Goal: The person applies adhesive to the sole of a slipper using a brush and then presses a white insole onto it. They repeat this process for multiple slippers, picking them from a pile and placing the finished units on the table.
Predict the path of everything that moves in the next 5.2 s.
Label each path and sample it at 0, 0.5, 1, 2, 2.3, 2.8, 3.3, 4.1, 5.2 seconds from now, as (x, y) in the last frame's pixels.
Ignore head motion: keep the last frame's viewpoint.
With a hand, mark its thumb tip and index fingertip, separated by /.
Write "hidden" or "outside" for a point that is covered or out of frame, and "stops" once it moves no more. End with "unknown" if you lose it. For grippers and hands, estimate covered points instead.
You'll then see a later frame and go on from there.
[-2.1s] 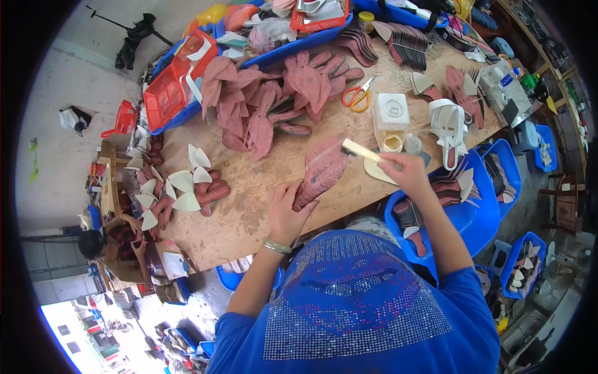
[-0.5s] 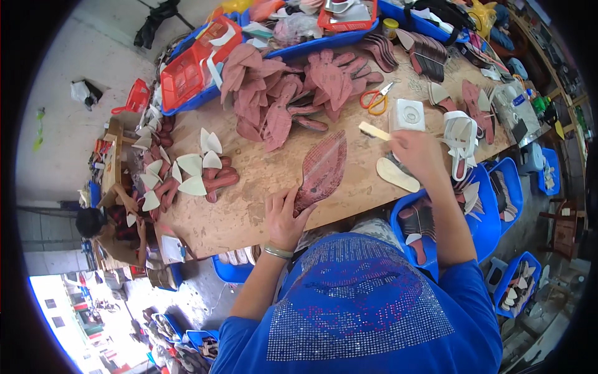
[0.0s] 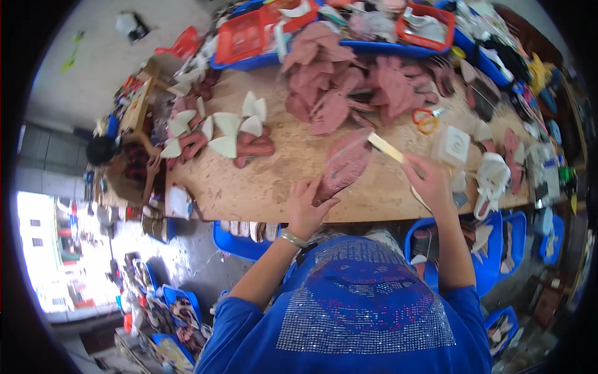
cream-handled glue brush: (389, 150) (344, 175) (352, 175) (348, 173) (364, 175) (377, 172) (374, 169) stops
pink insole with white toe: (342, 167) (279, 171) (259, 154) (259, 149) (257, 150) stops
left hand: (336, 201)/(321, 177) (281, 185)/(279, 183) (252, 160)/(252, 159) (253, 159)/(246, 162) (255, 161)/(244, 162) (261, 164)/(245, 157) (259, 168)/(242, 155) (266, 165)/(247, 158) (271, 164)/(247, 159)
right hand: (407, 169)/(410, 158) (361, 190)/(361, 180) (365, 191)/(367, 181) (357, 191)/(362, 182) (373, 195)/(377, 186) (388, 191)/(392, 184) (385, 186)/(388, 178) stops

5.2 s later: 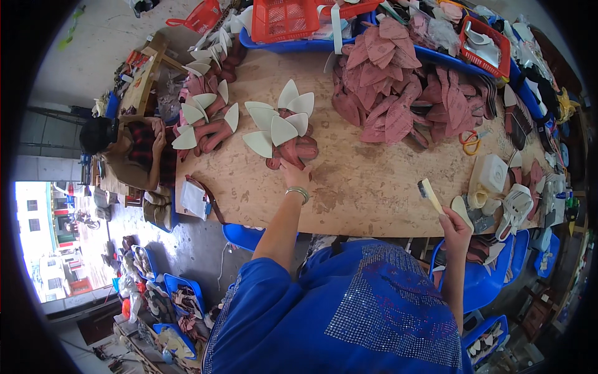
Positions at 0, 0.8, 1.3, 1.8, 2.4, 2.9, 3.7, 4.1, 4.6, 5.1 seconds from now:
cream-handled glue brush: (433, 196) (459, 211) (471, 240) (475, 237) (485, 237) (494, 222) (450, 189) (482, 211) (480, 202) (467, 215)
pink insole with white toe: hidden hidden (440, 95) (443, 97) (486, 100) (402, 174) (406, 173) (441, 191) (445, 201) (451, 204)
pink insole with white toe: hidden hidden hidden hidden (512, 123) (433, 194) (455, 194) stops
left hand: (310, 167)/(281, 158) (438, 109)/(453, 98) (451, 93)/(458, 97) (438, 96)/(449, 98) (479, 104)/(471, 97) (404, 186)/(398, 162) (402, 190)/(404, 189) (421, 195)/(432, 206) (429, 211)/(435, 217) (435, 211)/(442, 218)
right hand: (441, 218)/(443, 210) (462, 232)/(464, 226) (469, 258)/(472, 253) (474, 255)/(476, 250) (484, 256)/(485, 249) (486, 237)/(487, 226) (443, 204)/(442, 200) (482, 222)/(483, 219) (480, 211)/(480, 212) (472, 220)/(472, 215)

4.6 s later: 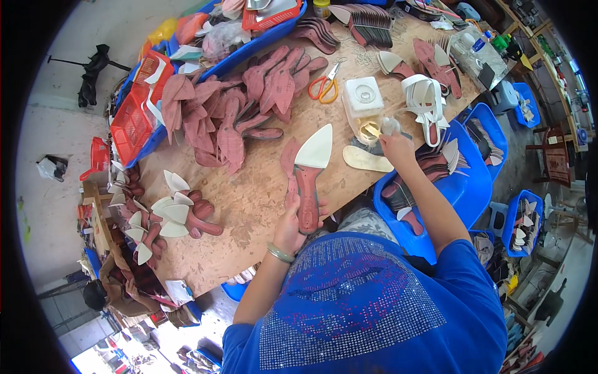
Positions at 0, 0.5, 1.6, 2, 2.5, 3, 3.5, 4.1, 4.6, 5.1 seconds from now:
cream-handled glue brush: (376, 133) (369, 157) (353, 117) (329, 122) (380, 134) (382, 138) (330, 173) (296, 185) (285, 187) (314, 150)
pink insole with white toe: (309, 174) (314, 174) (280, 174) (279, 172) (292, 178) (297, 184) (290, 183) (290, 196) (285, 198) (268, 210)
left hand: (295, 196)/(315, 193) (299, 192)/(318, 190) (274, 195)/(298, 191) (281, 198)/(288, 184) (292, 212)/(271, 189) (296, 216)/(279, 195) (294, 211)/(278, 192) (284, 218)/(272, 201) (282, 221)/(269, 204) (276, 227)/(259, 209)
right hand: (382, 140)/(384, 141) (376, 157)/(376, 151) (368, 132)/(367, 124) (347, 144)/(346, 135) (387, 142)/(389, 140) (388, 148)/(391, 149) (355, 184)/(353, 178) (325, 194)/(324, 187) (314, 195)/(313, 189) (332, 158)/(334, 151)

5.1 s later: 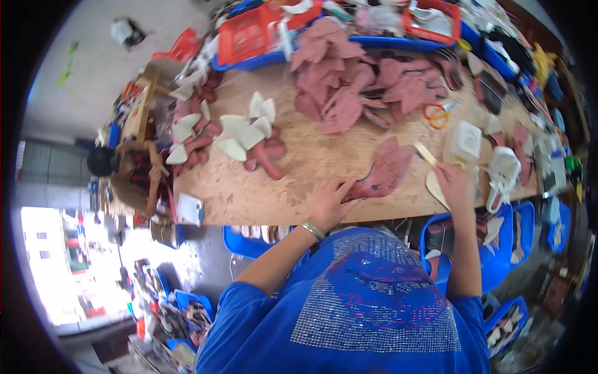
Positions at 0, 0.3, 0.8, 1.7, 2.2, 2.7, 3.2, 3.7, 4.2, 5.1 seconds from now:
cream-handled glue brush: (427, 156) (419, 155) (408, 162) (420, 169) (455, 189) (458, 172) (450, 180) (418, 171) (437, 148) (458, 171)
pink insole with white toe: (378, 180) (338, 170) (266, 159) (263, 156) stops
pink insole with white toe: (382, 157) (382, 157) (382, 157) (382, 157) (382, 166) (401, 172) (421, 173) (417, 176) (400, 177) (413, 177)
left hand: (356, 201)/(354, 177) (326, 194)/(314, 175) (256, 168)/(257, 164) (261, 165)/(252, 162) (379, 187)/(367, 171) (384, 184)/(389, 194) (406, 187)/(411, 192) (398, 189)/(408, 190) (380, 182)/(395, 190) (385, 207)/(382, 178)
right hand: (438, 170)/(441, 166) (434, 170)/(435, 166) (422, 177)/(424, 172) (431, 185)/(433, 179) (462, 204)/(464, 201) (462, 180)/(462, 183) (455, 196)/(456, 193) (428, 190)/(429, 184) (441, 168)/(442, 163) (463, 178)/(462, 180)

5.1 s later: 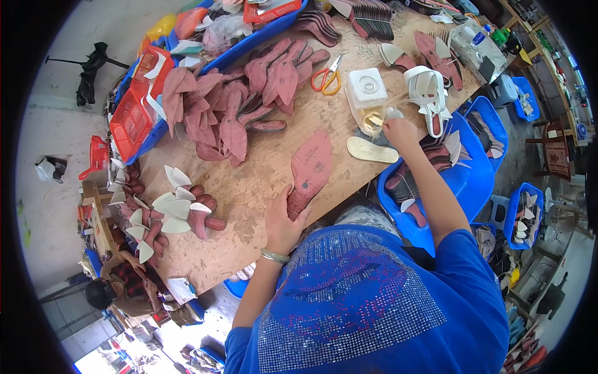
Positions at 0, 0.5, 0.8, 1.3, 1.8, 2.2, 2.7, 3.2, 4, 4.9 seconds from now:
cream-handled glue brush: (377, 122) (379, 144) (332, 175) (333, 134) (313, 152) (293, 167) (292, 157) (290, 150) (309, 158) (332, 150)
pink insole with white toe: (309, 174) (302, 176) (292, 178) (291, 202) (285, 211) (275, 211) (256, 215) (214, 226) (206, 228) (206, 223)
left hand: (309, 210)/(290, 186) (304, 205)/(288, 187) (299, 203)/(282, 187) (294, 226)/(278, 208) (291, 229)/(276, 213) (285, 229)/(268, 216) (277, 235)/(258, 224) (245, 235)/(234, 230) (223, 225)/(221, 224) (239, 167)/(235, 162)
right hand: (386, 125)/(388, 127) (391, 149)/(392, 150) (356, 186)/(354, 178) (352, 142)/(351, 136) (333, 158)/(332, 154) (312, 177)/(310, 173) (308, 161)/(306, 155) (308, 153)/(307, 145) (324, 163)/(327, 156) (348, 159)/(349, 152)

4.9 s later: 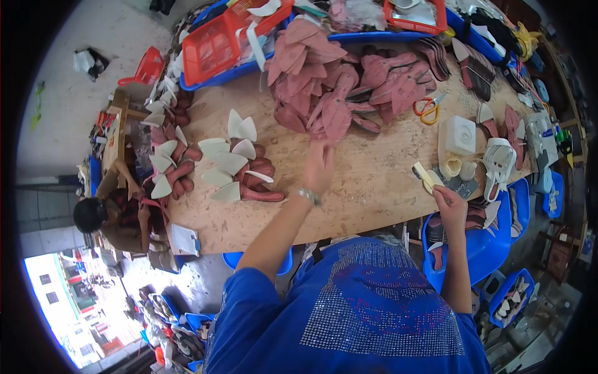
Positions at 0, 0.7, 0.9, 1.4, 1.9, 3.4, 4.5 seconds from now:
cream-handled glue brush: (425, 178) (457, 208) (460, 209) (476, 177) (465, 170) (455, 171) (445, 160)
pink insole with white toe: hidden (365, 66) (367, 62) (412, 74) (430, 154) (400, 192) (394, 195)
left hand: (331, 152)/(329, 145) (381, 72)/(373, 56) (380, 71)/(370, 54) (403, 84)/(410, 78) (411, 161)/(427, 155) (401, 208)/(406, 211) (392, 210)/(398, 210)
right hand: (436, 192)/(438, 186) (462, 228)/(464, 224) (464, 228)/(466, 224) (476, 199)/(475, 192) (449, 191)/(461, 175) (458, 181)/(457, 181) (448, 177)/(450, 171)

